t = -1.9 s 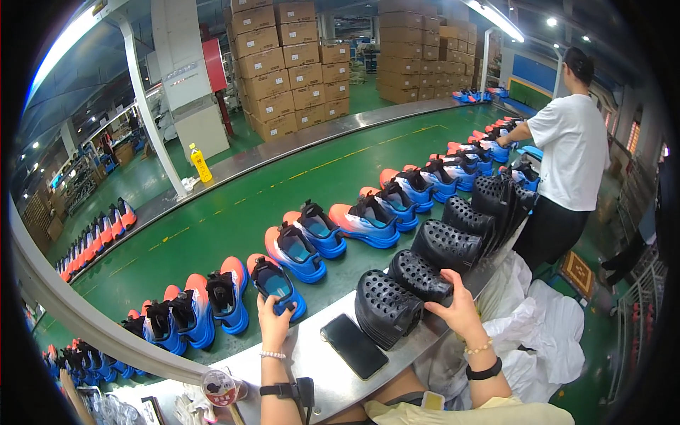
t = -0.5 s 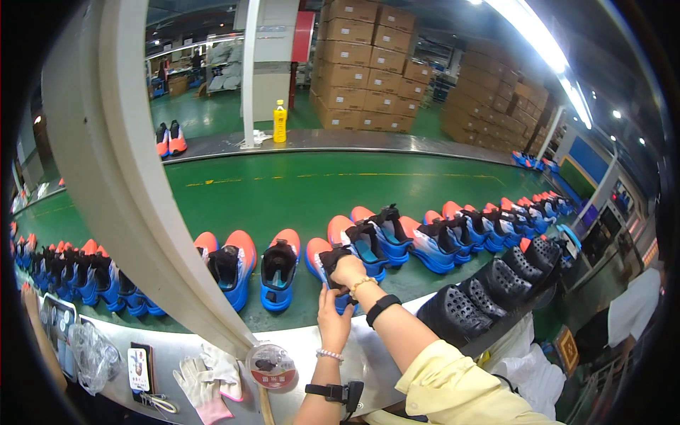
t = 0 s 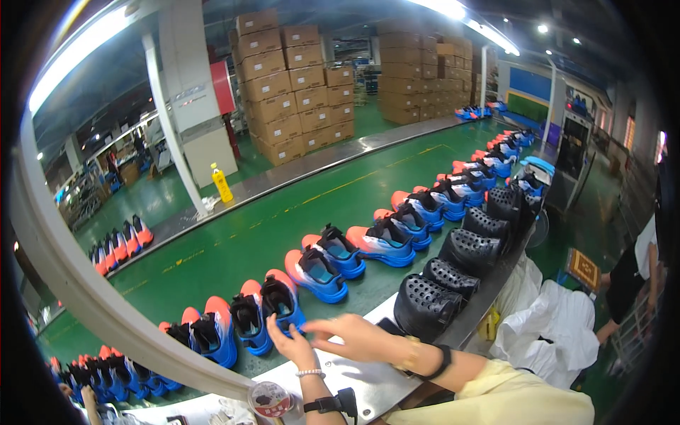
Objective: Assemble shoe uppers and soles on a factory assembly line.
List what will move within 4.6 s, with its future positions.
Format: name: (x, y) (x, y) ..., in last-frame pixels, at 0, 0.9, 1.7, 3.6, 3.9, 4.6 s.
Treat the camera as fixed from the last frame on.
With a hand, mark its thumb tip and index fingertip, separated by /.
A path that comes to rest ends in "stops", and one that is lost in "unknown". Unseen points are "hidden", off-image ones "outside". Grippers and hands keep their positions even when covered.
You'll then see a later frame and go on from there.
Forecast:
black perforated shoe insert: (427, 301) (434, 301) (435, 284) (307, 297) (304, 297) hidden
blue and coral sneaker: (282, 301) (253, 321) stops
blue and coral sneaker: (316, 274) (348, 278) (318, 297) (302, 304) (298, 303) (285, 306)
left hand: (293, 326)/(274, 316) (356, 299)/(346, 285) (333, 320)/(303, 304) (330, 325)/(316, 317) (329, 326)/(317, 320) (298, 335)/(276, 327)
right hand: (317, 347)/(307, 328) (440, 318)/(453, 296) (442, 299)/(470, 288) (306, 309)/(318, 304) (308, 309)/(313, 305) (429, 291)/(420, 275)

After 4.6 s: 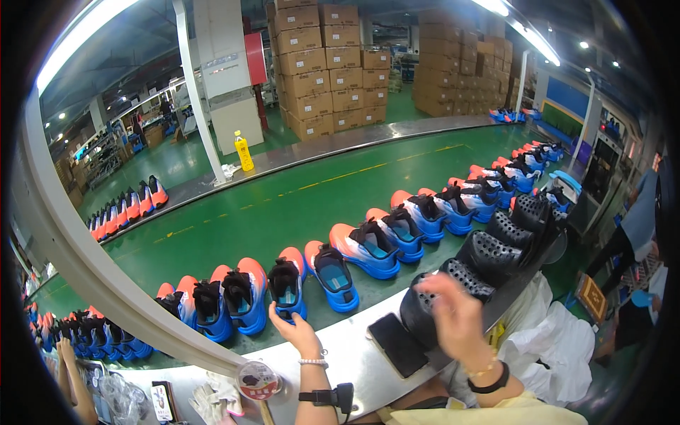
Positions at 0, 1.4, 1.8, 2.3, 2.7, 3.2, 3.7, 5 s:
black perforated shoe insert: (427, 306) (338, 263) (329, 265) (330, 264) hidden hidden hidden hidden
black perforated shoe insert: hidden (456, 292) (456, 292) (456, 292) (456, 292) (456, 292) (458, 289) (356, 258)
blue and coral sneaker: (331, 276) (337, 272) (329, 275) (326, 274) (320, 274) (316, 270) (299, 278) (299, 278)
blue and coral sneaker: (364, 250) (364, 250) (364, 250) (364, 250) (364, 250) (364, 250) (355, 254) (351, 266)
left hand: (295, 314)/(274, 303) (356, 299)/(343, 286) (351, 300)/(338, 288) (350, 303)/(336, 292) (342, 305)/(330, 296) (318, 299)/(300, 285) (376, 274)/(360, 262) (378, 296)/(364, 282)
right hand: (436, 300)/(430, 279) (342, 277)/(351, 268) (331, 278)/(341, 267) (331, 270)/(334, 270) (323, 270)/(325, 273) (379, 324)/(373, 302) (461, 299)/(483, 293) (355, 266)/(363, 265)

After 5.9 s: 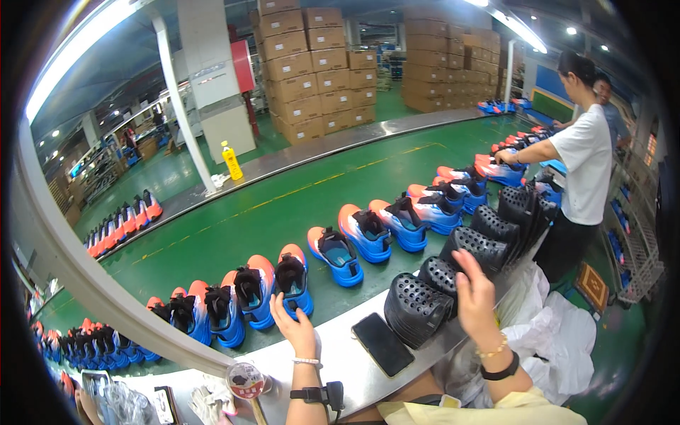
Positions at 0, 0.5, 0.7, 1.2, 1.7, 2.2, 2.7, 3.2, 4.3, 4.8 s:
black perforated shoe insert: (440, 276) (449, 278) (453, 278) (407, 245) (318, 269) (321, 267) (315, 266) hidden hidden hidden
black perforated shoe insert: (495, 226) (495, 226) (495, 226) (495, 226) (495, 226) (495, 226) (495, 226) (495, 226) (504, 225) (510, 224)
blue and coral sneaker: (293, 280) (280, 287) stops
blue and coral sneaker: (335, 256) (334, 258) (335, 266) (325, 275) (315, 277) (316, 275) (310, 278) (312, 273) (290, 281) (290, 281)
blue and coral sneaker: (364, 233) (364, 233) (364, 233) (364, 233) (364, 233) (364, 233) (364, 233) (364, 233) (346, 248) (322, 261)
blue and coral sneaker: (398, 223) (398, 223) (398, 223) (398, 223) (398, 223) (398, 223) (398, 223) (398, 223) (398, 223) (371, 246)
left hand: (298, 310)/(283, 296) (350, 278)/(333, 264) (349, 283)/(334, 277) (348, 304)/(330, 282) (340, 298)/(327, 287) (339, 299)/(329, 290) (334, 305)/(322, 296) (311, 298)/(297, 285) (376, 257)/(376, 238) (374, 268)/(364, 261)
right hand: (462, 274)/(461, 253) (454, 303)/(469, 274) (456, 302)/(474, 273) (415, 271)/(427, 248) (319, 281)/(336, 266) (322, 281)/(332, 272) (315, 277)/(322, 273) (379, 319)/(368, 300) (507, 246)/(518, 229) (513, 243)/(524, 227)

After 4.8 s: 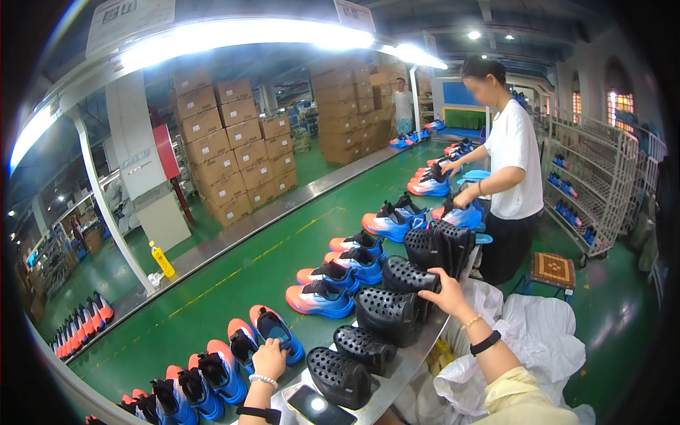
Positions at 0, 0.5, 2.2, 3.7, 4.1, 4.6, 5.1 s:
black perforated shoe insert: (410, 276) (262, 332) (252, 339) hidden hidden hidden hidden
blue and coral sneaker: (276, 334) (261, 348) (250, 349) (252, 345) (236, 356) stops
left hand: (289, 351)/(278, 346) (281, 371)/(265, 354) (274, 370)/(265, 362) (260, 368)/(240, 352) (251, 373)/(249, 371) (263, 381)/(266, 384) (273, 386)/(273, 386)
right hand: (420, 293)/(431, 271) (276, 346)/(287, 325) (249, 343)/(257, 341) (539, 404)/(540, 404) (500, 329)/(491, 335) (416, 340)/(404, 349) (409, 343)/(403, 352)

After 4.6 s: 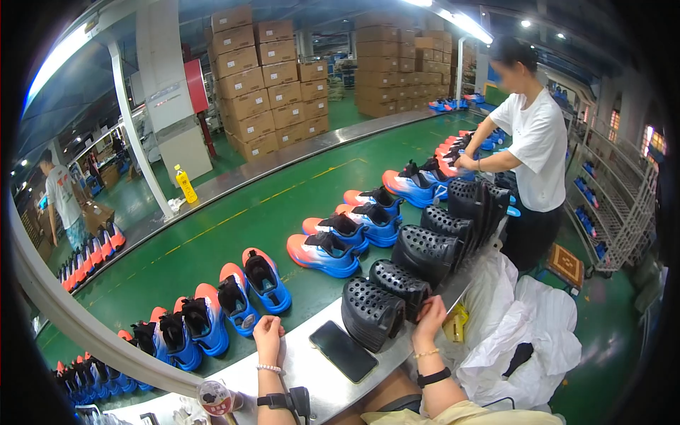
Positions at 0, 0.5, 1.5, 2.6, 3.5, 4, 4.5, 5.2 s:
left hand: (277, 318)/(279, 321) (285, 324)/(285, 324) (296, 324)/(293, 323) stops
right hand: (439, 296)/(427, 303) (433, 297)/(425, 305) (435, 296)/(430, 302) (434, 295)/(427, 304) (432, 294)/(427, 306) (433, 295)/(427, 304) (429, 295)/(431, 310) (436, 300)/(440, 292)

